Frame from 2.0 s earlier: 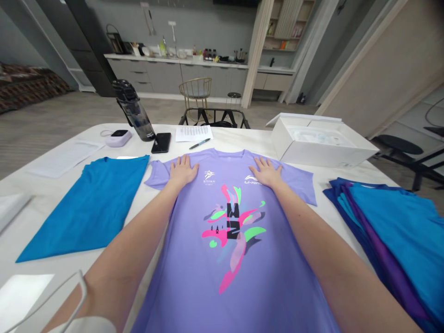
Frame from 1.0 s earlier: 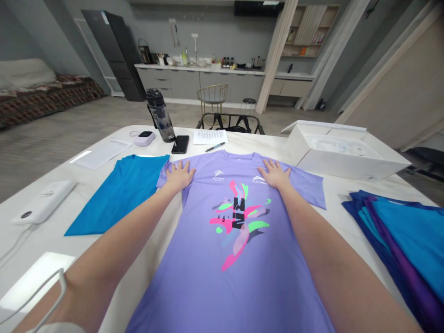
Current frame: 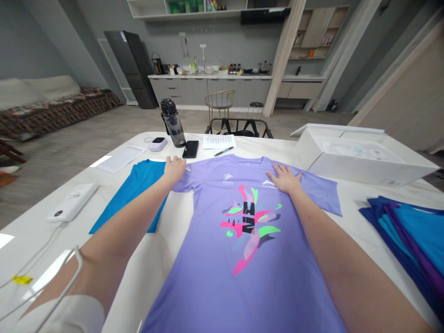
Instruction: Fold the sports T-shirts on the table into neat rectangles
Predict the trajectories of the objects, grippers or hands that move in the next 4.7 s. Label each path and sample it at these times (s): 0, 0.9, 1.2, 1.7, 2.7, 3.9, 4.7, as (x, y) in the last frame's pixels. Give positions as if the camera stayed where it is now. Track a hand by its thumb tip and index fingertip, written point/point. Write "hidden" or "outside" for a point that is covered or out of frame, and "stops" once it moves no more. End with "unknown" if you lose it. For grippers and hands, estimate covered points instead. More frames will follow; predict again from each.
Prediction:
lavender printed sports T-shirt: (247, 228) (245, 231) (242, 229) (241, 238) (242, 227) (250, 230) (250, 230)
left hand: (182, 167)/(185, 165) (185, 169)/(185, 158) (176, 163)/(181, 159) (213, 212)/(219, 202) (241, 179)/(236, 172) (205, 168)/(196, 163) (217, 174)/(210, 166)

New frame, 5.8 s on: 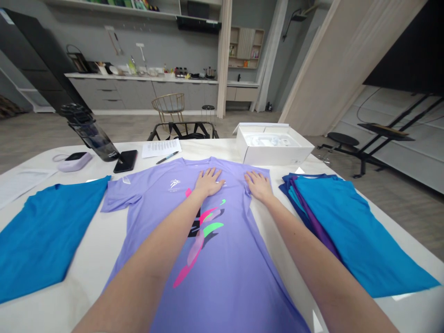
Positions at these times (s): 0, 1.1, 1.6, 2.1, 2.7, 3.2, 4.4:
lavender printed sports T-shirt: (192, 234) (193, 229) (189, 238) (189, 240) (184, 238) (187, 241) (177, 262)
left hand: (224, 180)/(221, 171) (214, 157)/(216, 156) (188, 165)/(189, 165) (184, 190)/(180, 190) (175, 179)/(174, 169) (192, 202)/(191, 188) (218, 244)/(229, 237)
right hand: (245, 177)/(247, 173) (258, 165)/(261, 168) (184, 180)/(185, 183) (199, 161)/(200, 159) (204, 159)/(206, 153) (198, 193)/(199, 183) (265, 292)/(266, 288)

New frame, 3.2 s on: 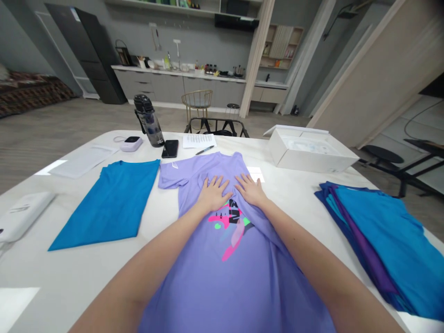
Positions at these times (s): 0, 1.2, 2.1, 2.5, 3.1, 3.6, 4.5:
lavender printed sports T-shirt: (230, 226) (224, 228) (225, 236) (226, 236) (224, 239) (222, 232) (220, 230)
left hand: (232, 193)/(229, 181) (259, 234)/(269, 230) (249, 234)/(262, 231) (263, 275)/(269, 264) outside outside (213, 174)/(207, 169)
right hand: (236, 186)/(235, 177) (306, 285)/(306, 282) outside outside outside outside (270, 276)/(265, 263)

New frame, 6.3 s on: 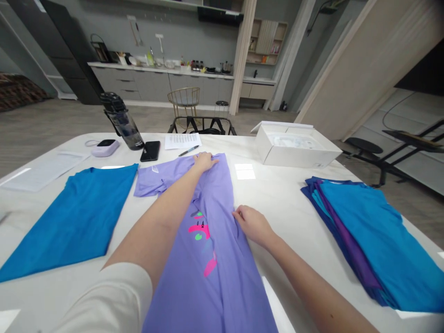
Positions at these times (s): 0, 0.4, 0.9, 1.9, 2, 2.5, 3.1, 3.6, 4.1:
lavender printed sports T-shirt: (202, 245) (208, 240) (210, 237) (215, 235) (215, 234) (210, 237) (213, 236) (211, 237) (215, 234)
left hand: (218, 160)/(213, 159) (220, 151)/(219, 152) (210, 157)/(210, 153) (154, 172)/(152, 168) (149, 173)/(148, 168) (148, 169)/(149, 170) (213, 153)/(212, 153) (203, 183)/(203, 184) (217, 197)/(218, 186)
right hand: (235, 212)/(237, 219) (245, 213)/(246, 220) (243, 209)/(244, 204) (208, 216)/(207, 209) (205, 206)/(204, 201) (180, 163)/(176, 158) (211, 149)/(211, 154) (218, 161)/(217, 155) (228, 166)/(228, 158)

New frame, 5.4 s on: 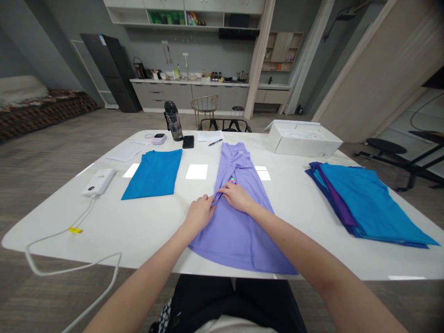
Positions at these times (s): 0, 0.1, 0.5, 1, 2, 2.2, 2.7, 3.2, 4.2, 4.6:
lavender printed sports T-shirt: (238, 192) (238, 191) (239, 193) (242, 194) (246, 194) (247, 195) (244, 195) (243, 194) (242, 197) (241, 192)
left hand: (214, 206)/(213, 202) (211, 209)/(209, 207) (217, 224)/(222, 219) (225, 245)/(236, 242) (248, 250)/(246, 251) (251, 233)/(249, 234) (248, 220)/(249, 210) (236, 165)/(235, 164) (226, 147)/(225, 148) (239, 160)/(239, 155)
right hand: (224, 195)/(217, 192) (222, 198)/(215, 195) (226, 204)/(222, 202) (234, 216)/(228, 218) (252, 204)/(247, 203) (250, 175)/(249, 175) (244, 155)/(248, 156) (243, 150)/(244, 151) (246, 147)/(242, 145) (242, 151)/(242, 145)

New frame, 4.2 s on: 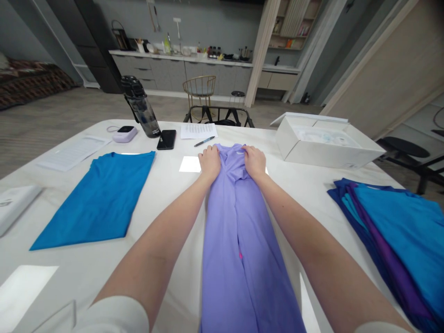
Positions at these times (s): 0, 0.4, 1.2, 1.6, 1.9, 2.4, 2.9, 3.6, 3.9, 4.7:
lavender printed sports T-shirt: (237, 225) (236, 222) (241, 232) (241, 232) (241, 232) (241, 232) (241, 232) (238, 198) (237, 213) (240, 242)
left hand: (216, 151)/(216, 152) (234, 176)/(235, 167) (246, 289)/(239, 245) outside/(246, 308) outside outside outside (226, 223)/(226, 213) (223, 247)/(224, 238) (220, 262)/(224, 252)
right hand: (246, 153)/(241, 149) (240, 161)/(241, 151) (237, 259)/(233, 232) (246, 317)/(237, 276) outside/(243, 316) outside outside (259, 212)/(261, 213) (261, 241)/(260, 235) (288, 272)/(273, 258)

